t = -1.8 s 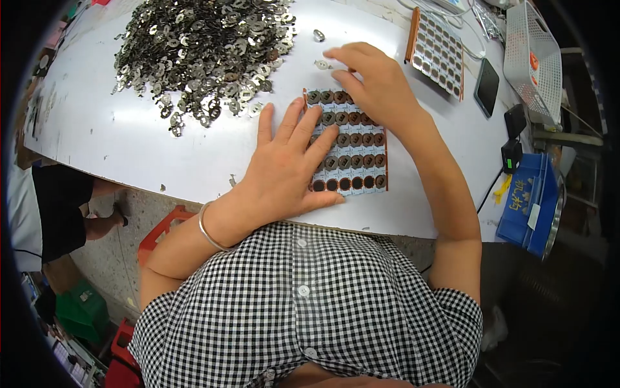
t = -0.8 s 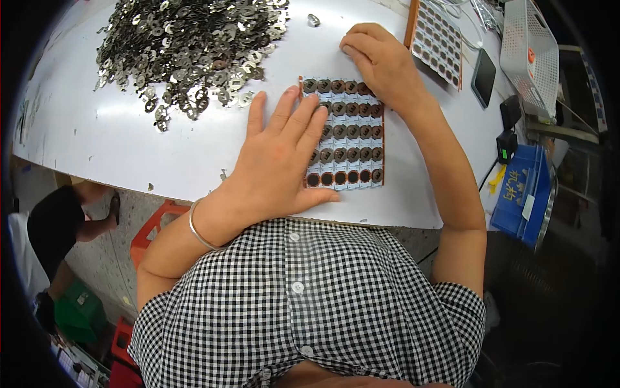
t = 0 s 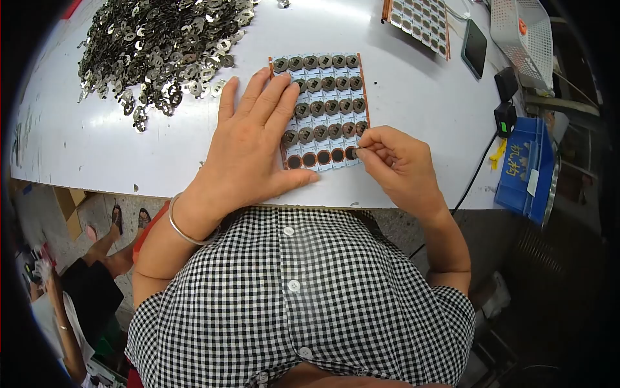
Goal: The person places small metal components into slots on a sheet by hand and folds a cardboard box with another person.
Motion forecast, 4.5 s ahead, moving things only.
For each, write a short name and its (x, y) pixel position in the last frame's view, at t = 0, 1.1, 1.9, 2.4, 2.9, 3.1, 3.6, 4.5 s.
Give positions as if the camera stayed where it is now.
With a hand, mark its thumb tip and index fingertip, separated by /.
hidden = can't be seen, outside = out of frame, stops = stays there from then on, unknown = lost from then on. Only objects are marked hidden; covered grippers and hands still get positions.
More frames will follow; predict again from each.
small round metal clip: (283, 3) hidden (282, 0) (287, 3) (351, 118) (352, 137) (338, 154) (339, 153)
right hand: (363, 154)/(362, 150) (354, 160)/(359, 144) outside (292, 0)/(296, 0) (357, 118)/(350, 116) (358, 138)/(353, 138) (346, 153)/(342, 146) (341, 162)/(345, 146)

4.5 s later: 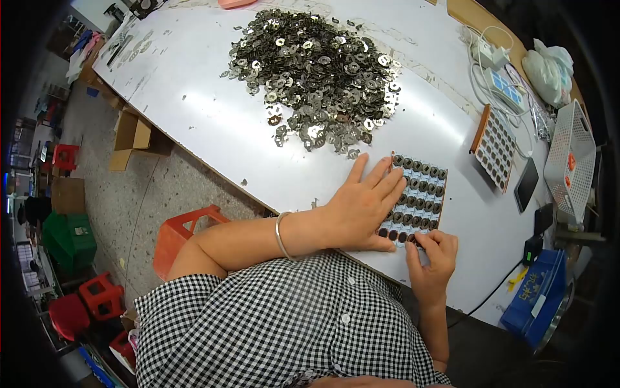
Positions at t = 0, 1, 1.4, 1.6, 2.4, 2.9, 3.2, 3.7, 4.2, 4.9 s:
small round metal clip: hidden (396, 104) (435, 150) (438, 156) (422, 228) (402, 238) stops
right hand: (409, 246)/(418, 235) (398, 110)/(395, 97) (442, 148)/(434, 139) (457, 148)/(449, 139) (424, 225)/(421, 220) (408, 240)/(410, 233) (403, 245)/(409, 234) (400, 245)/(404, 233) (417, 224)/(421, 211) (410, 121)/(408, 114)

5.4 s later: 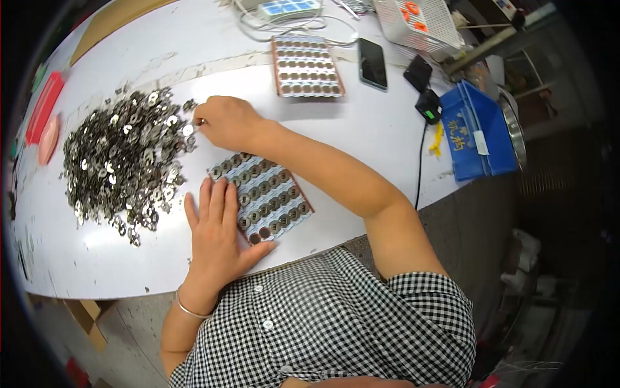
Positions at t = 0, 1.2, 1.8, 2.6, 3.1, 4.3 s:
small round metal clip: (200, 122) (233, 147) (260, 211) (256, 235) (261, 232) (262, 234)
right hand: (201, 128)/(198, 125) (238, 150)/(227, 143) (272, 214)/(263, 208) (259, 228)/(250, 223) (268, 236)/(264, 226) (216, 124)/(210, 122)

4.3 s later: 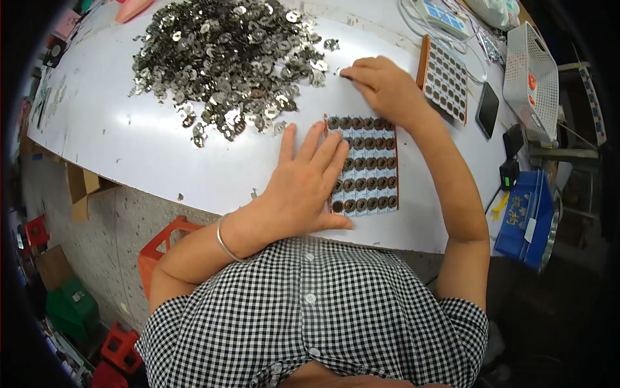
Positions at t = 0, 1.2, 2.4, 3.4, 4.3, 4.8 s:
blue circuit board sheet with round slots: (362, 166) (362, 166) (362, 166) (355, 160) (370, 15) (370, 15)
blue circuit board sheet with round slots: (446, 81) (446, 81) (446, 81) (446, 81) (445, 77) (460, 108)
small round metal clip: (341, 73) (337, 205) (335, 207) (327, 210) hidden hidden
left hand: (347, 223)/(343, 146) (334, 226)/(337, 145) (333, 231)/(334, 146) (336, 226)/(329, 147) (328, 203)/(331, 151) (335, 199)/(331, 142)
right hand: (359, 78)/(352, 73) (347, 205)/(346, 209) (336, 214)/(340, 201) (391, 174)/(385, 160) (437, 103)/(442, 71) (469, 139)/(467, 117)

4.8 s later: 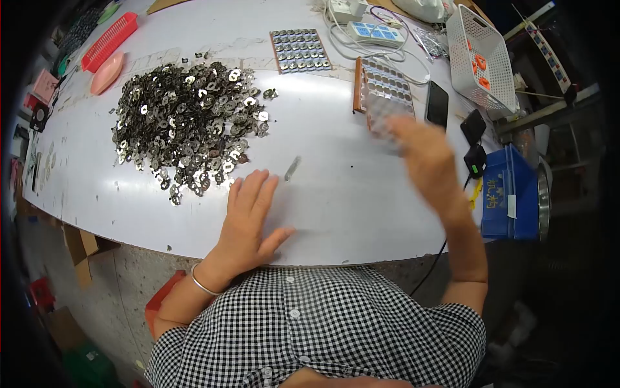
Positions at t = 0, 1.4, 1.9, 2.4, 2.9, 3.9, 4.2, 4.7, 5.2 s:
blue circuit board sheet with round slots: (389, 118) (312, 223) (312, 222) (312, 222) (312, 216) (304, 207) stops
small round metal clip: hidden hidden (299, 146) (300, 134) (314, 152) (343, 194) stops
left hand: (290, 229)/(276, 183) (305, 269)/(309, 232) (305, 267)/(309, 231) (306, 267)/(308, 229) (310, 264)/(309, 222) (316, 264)/(313, 217) stops
right hand: (401, 145)/(391, 126) (317, 138)/(309, 128) (317, 136)/(312, 132) (301, 147)/(302, 140) (323, 145)/(320, 140) (347, 192)/(347, 191) (344, 193)/(344, 188) (341, 201)/(345, 190) (341, 201)/(344, 191)

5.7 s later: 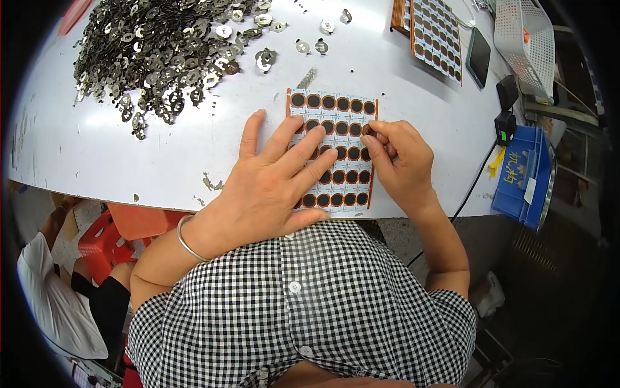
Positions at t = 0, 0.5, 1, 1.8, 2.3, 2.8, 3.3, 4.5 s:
small round metal clip: (346, 16) (352, 16) (358, 16) (346, 43) (286, 156) hidden hidden hidden
left hand: (325, 217)/(328, 155) (321, 219)/(329, 158) (317, 222)/(317, 167) (288, 219)/(281, 189) (272, 208)/(270, 173) (202, 234)/(191, 223) (109, 224)/(113, 222) (114, 226)/(119, 220)
right hand: (366, 141)/(372, 129) (355, 17)/(349, 8) (356, 19)/(353, 10) (342, 56)/(333, 35) (298, 165)/(285, 139) (299, 156)/(288, 139) (188, 48)/(190, 32) (100, 101)/(91, 85)

